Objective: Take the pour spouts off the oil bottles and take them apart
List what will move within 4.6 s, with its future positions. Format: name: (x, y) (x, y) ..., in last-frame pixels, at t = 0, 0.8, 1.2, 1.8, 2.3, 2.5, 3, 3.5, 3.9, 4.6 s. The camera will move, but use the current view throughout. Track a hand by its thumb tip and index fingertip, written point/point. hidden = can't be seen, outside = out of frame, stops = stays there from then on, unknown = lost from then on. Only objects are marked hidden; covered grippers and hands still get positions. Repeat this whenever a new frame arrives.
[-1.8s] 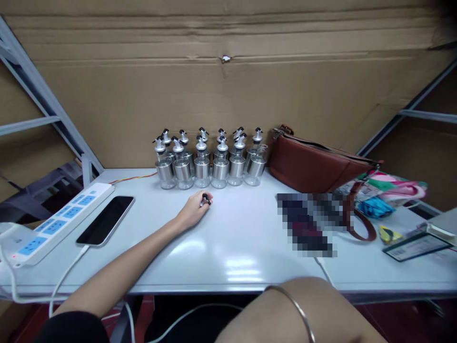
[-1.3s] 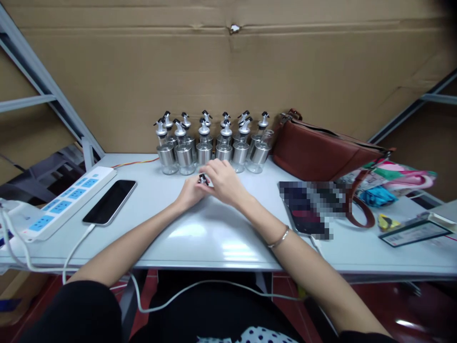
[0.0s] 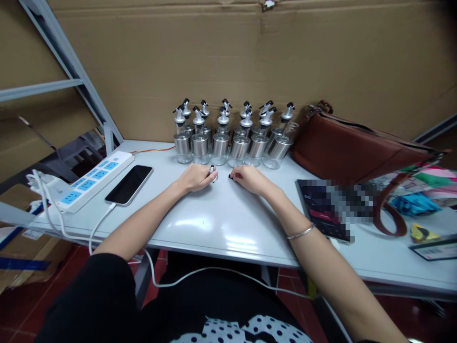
silver pour spout body: (214, 173) (217, 174) (223, 170) (225, 171) hidden hidden hidden (216, 168) (216, 168) (220, 164)
left hand: (216, 173)/(212, 178) (217, 176)/(219, 172) (223, 172)/(223, 168) (225, 171)/(220, 171) (215, 167)/(215, 166) (216, 168)/(215, 166) (215, 167)/(215, 166) (215, 168)/(215, 166) (216, 167)/(217, 165) (218, 162)/(215, 161)
right hand: (236, 177)/(230, 179) (224, 172)/(225, 178) (224, 165)/(228, 176) (226, 164)/(231, 176) (233, 171)/(229, 175) (233, 174)/(230, 177) (233, 184)/(232, 185) (232, 168)/(235, 178) (232, 172)/(233, 178) (228, 169)/(225, 169)

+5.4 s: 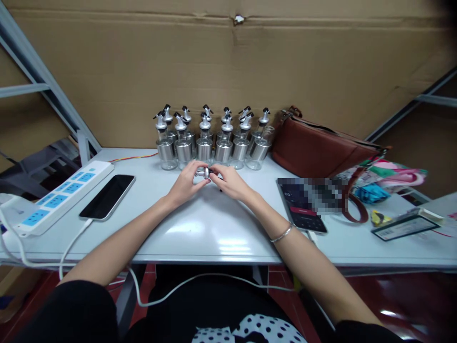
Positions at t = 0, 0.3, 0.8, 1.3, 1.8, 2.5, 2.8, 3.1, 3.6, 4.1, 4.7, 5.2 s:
silver pour spout body: (204, 172) (202, 170) (203, 174) (208, 176) (202, 183) (202, 182) (199, 185) (199, 182) (197, 185) stops
black round spout stopper: (211, 172) (209, 171) (209, 174) (210, 177) (210, 179) (208, 182) (207, 182) (210, 179) (208, 181) stops
left hand: (209, 179)/(208, 168) (209, 177)/(208, 166) (210, 179)/(210, 172) (210, 181)/(208, 176) (208, 186)/(210, 182) (209, 186)/(209, 183) (206, 188)/(205, 186) (170, 192)/(155, 196) (157, 201)/(149, 204) (151, 200)/(142, 203) (150, 202)/(140, 203) (149, 202)/(138, 204)
right hand: (210, 175)/(208, 178) (207, 169)/(206, 176) (209, 172)/(209, 177) (207, 168)/(209, 181) (200, 175)/(204, 183) (201, 176)/(204, 185) (198, 179)/(203, 186) (200, 176)/(209, 187) (199, 178)/(210, 189) stops

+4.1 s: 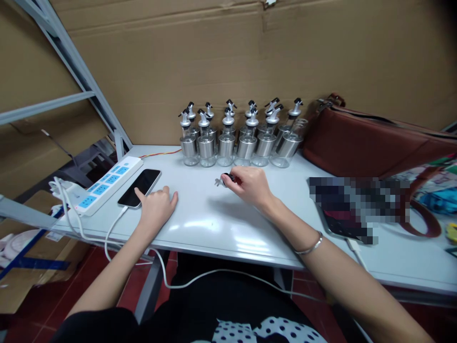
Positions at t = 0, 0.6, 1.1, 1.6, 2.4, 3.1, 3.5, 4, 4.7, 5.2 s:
silver pour spout body: (219, 181) (219, 182) (219, 182) (222, 180) (213, 184) (201, 191) (208, 182) (211, 184) (208, 183) (208, 186)
black round spout stopper: (231, 178) (230, 178) (230, 179) (229, 176) (218, 183) (206, 191) (214, 181) (218, 181) (215, 182) (213, 186)
left hand: (175, 193)/(167, 195) (175, 195)/(166, 195) (174, 195)/(164, 196) (229, 188)/(229, 176) (224, 194)/(228, 192) (209, 210)/(202, 199) (220, 188)/(218, 185) (219, 188)/(217, 183) (217, 187)/(214, 184) (219, 192)/(218, 189)
right hand: (222, 175)/(233, 185) (222, 176)/(233, 185) (222, 176)/(233, 186) (223, 176)/(232, 184) (216, 184)/(219, 186) (208, 195)/(208, 192) (218, 184)/(215, 179) (215, 186)/(218, 184) (217, 183)/(215, 182) (219, 186)/(217, 188)

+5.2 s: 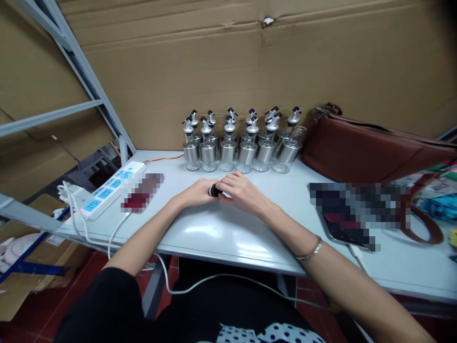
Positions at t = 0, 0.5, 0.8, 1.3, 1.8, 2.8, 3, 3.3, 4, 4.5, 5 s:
silver pour spout body: (210, 191) (211, 186) (212, 184) (215, 182) (218, 181) (215, 181) (214, 180) (216, 178) (214, 181) (218, 181) (219, 182)
black round spout stopper: (215, 191) (220, 188) (221, 185) (226, 180) (224, 181) (221, 181) (221, 179) (226, 178) (229, 178) (221, 196) (220, 201)
left hand: (221, 197)/(220, 193) (177, 198)/(162, 196) (177, 197)/(164, 197) (224, 185)/(226, 177) (225, 188)/(223, 176) (225, 187)/(222, 180) (224, 186)/(220, 177) (221, 184)/(218, 177) (219, 188)/(217, 174) (213, 186)/(218, 187) (211, 186)/(218, 188)
right hand: (221, 191)/(220, 193) (226, 189)/(222, 190) (227, 187)/(224, 187) (228, 184)/(225, 181) (229, 183)/(226, 182) (225, 182)/(223, 185) (225, 182)/(222, 176) (231, 180)/(225, 177) (232, 181)/(229, 175) (221, 197)/(218, 194) (221, 201)/(220, 200)

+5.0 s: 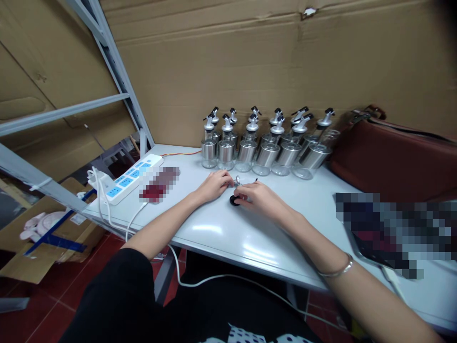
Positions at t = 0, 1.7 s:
right hand: (237, 200)/(236, 200) (266, 183)/(259, 185)

